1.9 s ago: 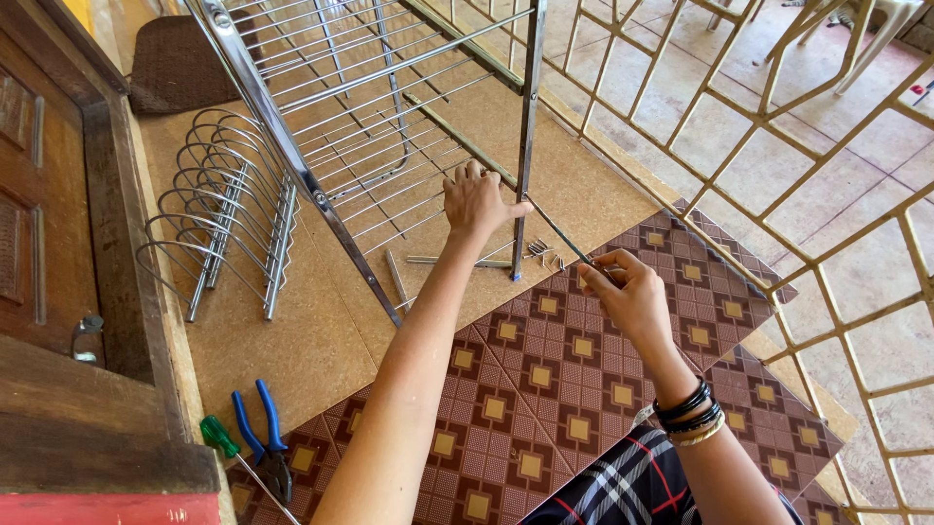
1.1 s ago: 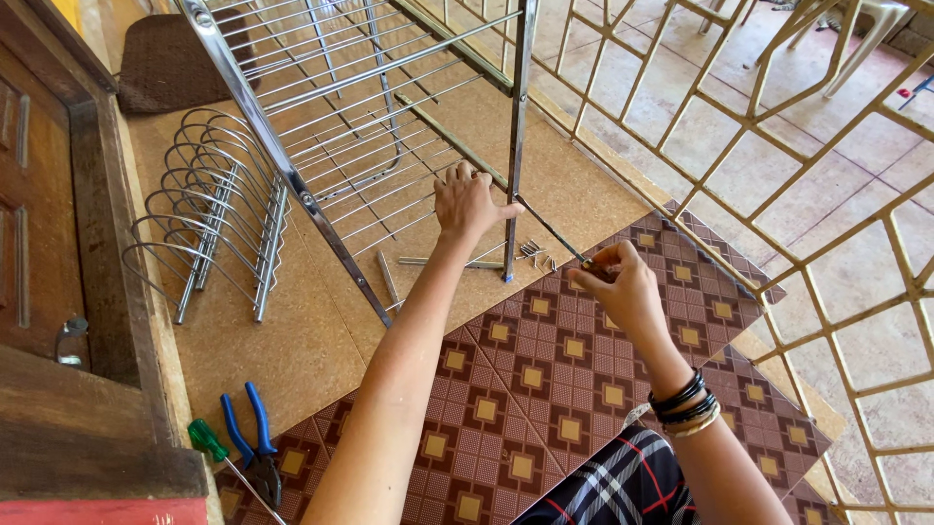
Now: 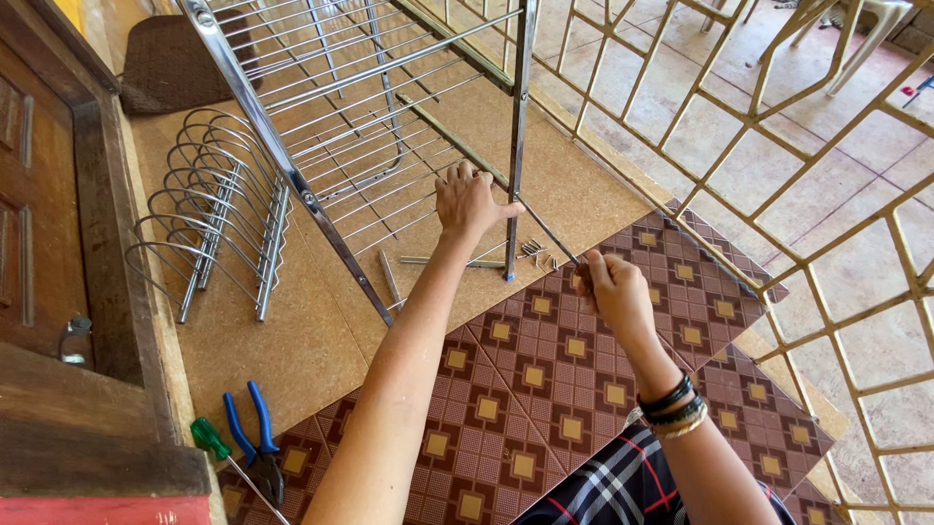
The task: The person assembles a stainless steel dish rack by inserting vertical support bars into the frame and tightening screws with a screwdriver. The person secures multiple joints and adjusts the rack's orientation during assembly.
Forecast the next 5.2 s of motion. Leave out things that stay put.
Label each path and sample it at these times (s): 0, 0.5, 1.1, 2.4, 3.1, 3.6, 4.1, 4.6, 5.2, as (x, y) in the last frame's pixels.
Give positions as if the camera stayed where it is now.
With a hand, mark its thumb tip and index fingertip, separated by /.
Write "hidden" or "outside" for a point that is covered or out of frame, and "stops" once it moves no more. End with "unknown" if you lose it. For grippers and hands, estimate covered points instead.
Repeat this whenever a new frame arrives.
stainless steel dish rack frame: (376, 109) (380, 101) (382, 103) (380, 115) (398, 158) stops
brown-handled screwdriver: (569, 255) (580, 254) (578, 256) (540, 312) (537, 328) stops
left hand: (522, 213)/(485, 187) (526, 213)/(488, 187) (524, 212)/(487, 190) (523, 216)/(484, 186) (509, 276)/(483, 237) (390, 349)/(374, 333) (405, 344)/(393, 327) (408, 351)/(413, 329) (409, 348)/(425, 334)
right hand: (588, 254)/(581, 282) (585, 273)/(595, 259) (578, 269)/(589, 259) (539, 321)/(536, 322) (538, 340)/(545, 327) (539, 344)/(546, 331) (508, 349)/(517, 338) (420, 356)/(432, 331) (427, 354)/(434, 336)

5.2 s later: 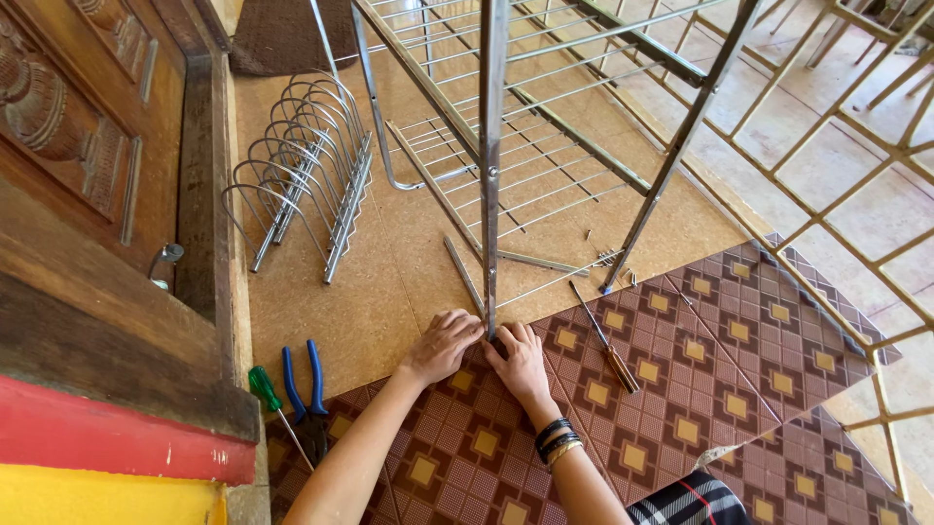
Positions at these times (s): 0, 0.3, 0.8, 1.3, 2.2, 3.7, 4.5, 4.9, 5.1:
left hand: (466, 336)/(484, 326) (478, 338)/(481, 317) (485, 337)/(488, 317) (502, 328)/(497, 313) (505, 303)/(491, 299) (506, 304)/(488, 301) (502, 306)/(488, 301) (498, 319)/(487, 314) (487, 311)/(480, 314)
right hand: (485, 345)/(495, 328) (486, 347)/(496, 331) (493, 341)/(499, 332) (559, 329)/(553, 326) (626, 288)/(624, 277) (603, 310)/(603, 308) (575, 328)/(577, 328) (498, 362)/(498, 349) (485, 364)/(478, 353)

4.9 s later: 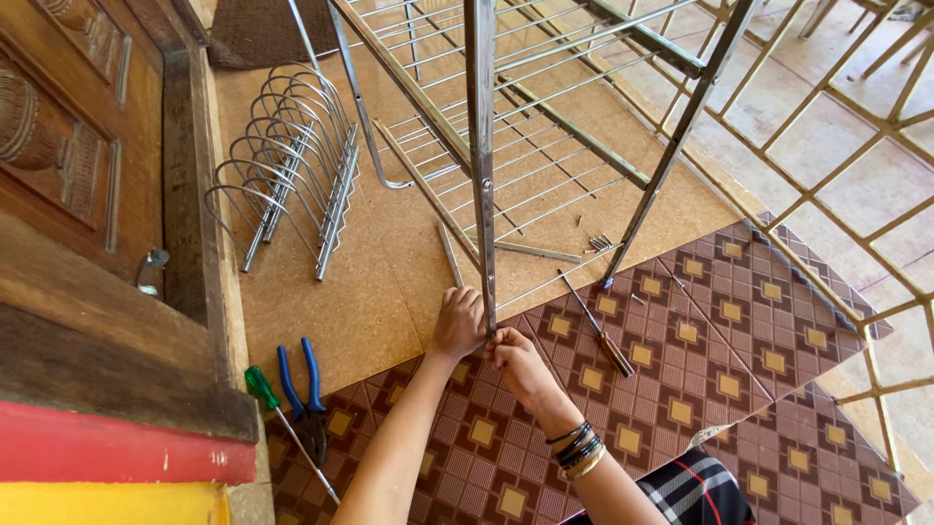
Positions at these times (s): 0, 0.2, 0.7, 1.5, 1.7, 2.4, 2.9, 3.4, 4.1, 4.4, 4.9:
stainless steel dish rack frame: (511, 102) (511, 102) (511, 102) (511, 102) (511, 102) (511, 102) (511, 102) (511, 102) (517, 96) (559, 86) (609, 58)
short steel support bar: (533, 251) (533, 251) (533, 251) (533, 251) (522, 248) (426, 264) (396, 285) (379, 297) (390, 289) stops
short steel support bar: (451, 258) (451, 258) (451, 258) (451, 258) (451, 258) (369, 275) stops
left hand: (492, 309)/(481, 303) (481, 302)/(474, 304) (435, 324)/(453, 328) (465, 277)/(464, 256) (484, 262)/(488, 229) (382, 254)/(392, 249) (421, 280)/(405, 283) (410, 250)/(394, 246) (386, 126)/(386, 133) (405, 99)/(404, 133) (456, 96)/(452, 138)
right hand: (493, 352)/(493, 339) (480, 355)/(474, 345) (432, 353)/(426, 343) (476, 341)/(490, 333) (476, 340)/(490, 335) (477, 341)/(488, 334) (477, 339)/(489, 332) (473, 333)/(492, 322) (511, 306)/(508, 321) (562, 314)/(552, 342) (666, 312)/(637, 338)

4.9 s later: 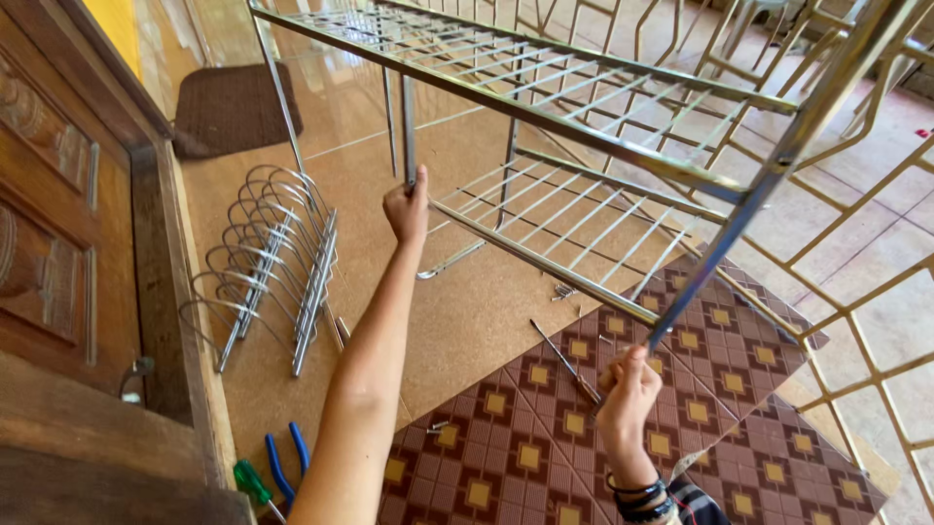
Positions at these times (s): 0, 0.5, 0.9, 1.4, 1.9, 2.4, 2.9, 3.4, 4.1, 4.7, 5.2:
stainless steel dish rack frame: (555, 131) (632, 102) (588, 86) (485, 56) (474, 95) (460, 125) (468, 135) (456, 146) (475, 189) (472, 189) (462, 185)
left hand: (421, 169)/(422, 205) (499, 125)/(482, 169) (477, 107)/(453, 165) (457, 170)/(453, 223) (503, 203)/(502, 246) (522, 216)/(515, 251) (473, 235)/(507, 262) (504, 266)/(512, 253) (532, 305)/(529, 285) (412, 312)/(403, 308) (70, 350)/(132, 359)
right hand: (641, 354)/(619, 379) (738, 356)/(692, 384) (721, 271)/(677, 305) (695, 214)/(666, 253) (703, 220)/(684, 252) (669, 214)/(712, 221) (519, 245)/(518, 237) (542, 248)/(525, 252) (544, 273)/(518, 278) (550, 284)/(532, 290) (531, 258)/(539, 261)

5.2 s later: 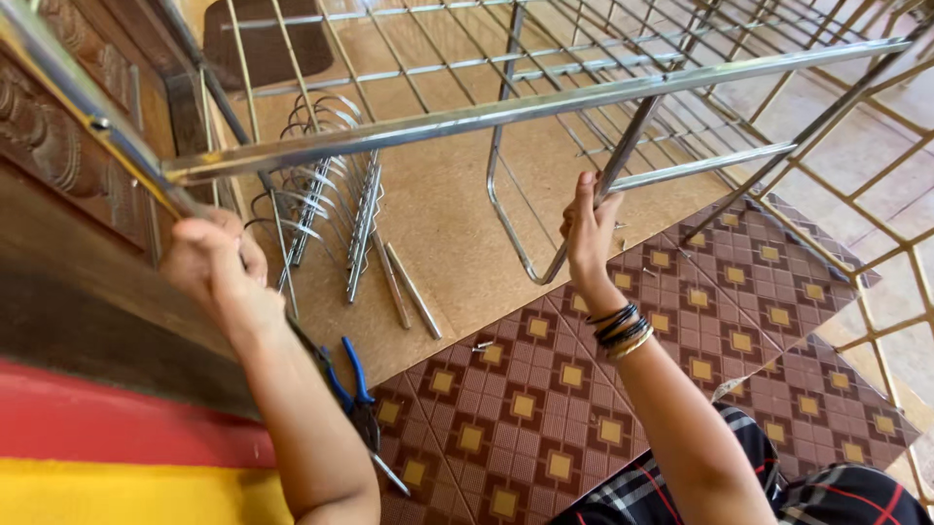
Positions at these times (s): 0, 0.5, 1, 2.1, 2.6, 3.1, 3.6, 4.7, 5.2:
stainless steel dish rack frame: (525, 95) (549, 74) (525, 44) (504, 63) (512, 74) (517, 82) (515, 103) (463, 91) (421, 129)
left hand: (190, 220)/(231, 245) (260, 197)/(308, 219) (417, 158)/(430, 205) (476, 181)/(459, 172) (360, 249)/(326, 244) (332, 230)/(298, 224) (334, 229)/(356, 220) (278, 240)/(310, 245) (514, 285)/(501, 274)
right hand: (587, 176)/(591, 183) (611, 145)/(607, 162) (600, 83)/(603, 122) (474, 255)/(465, 262) (497, 241)/(495, 273) (525, 276)/(522, 300) (548, 308)/(545, 329) (504, 325)/(505, 349) (514, 333)/(513, 318)

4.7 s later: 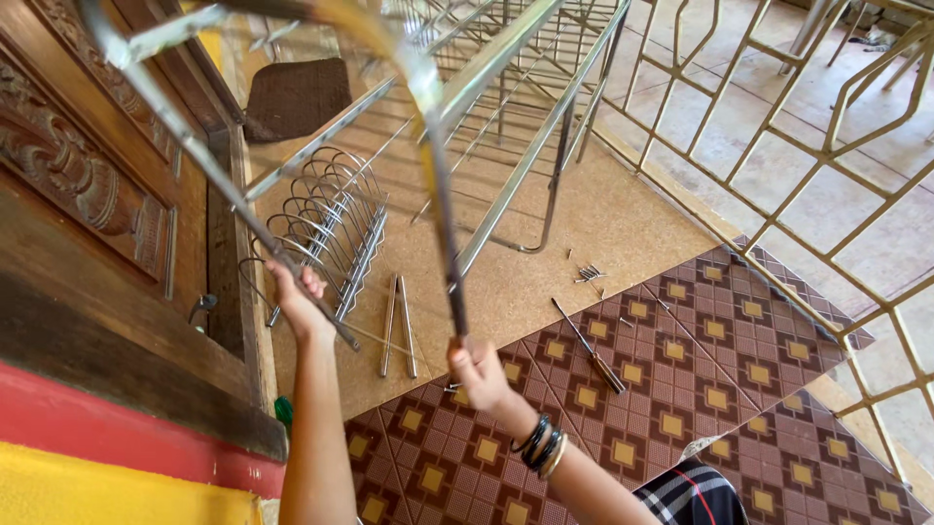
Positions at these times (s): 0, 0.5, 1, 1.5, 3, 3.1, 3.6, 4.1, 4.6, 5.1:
stainless steel dish rack frame: (445, 139) (406, 170) (406, 170) (406, 170) (440, 179) (440, 180) (440, 177) (444, 185) (436, 184) (429, 179)
left hand: (264, 265)/(294, 271) (467, 315)/(456, 305) (502, 315)/(501, 315) (490, 281)/(485, 284) (526, 222)/(511, 194) (524, 225)/(511, 194) (525, 235)/(511, 197) (525, 231)/(515, 204) (512, 225)/(510, 208) (497, 221)/(498, 208)
right hand: (458, 353)/(463, 377) (472, 362)/(475, 348) (506, 374)/(507, 355) (491, 368)/(488, 362) (529, 226)/(531, 222) (520, 222)/(522, 219) (514, 221)/(516, 217) (520, 224)/(516, 218) (514, 217)/(521, 217) (521, 200)/(519, 204)

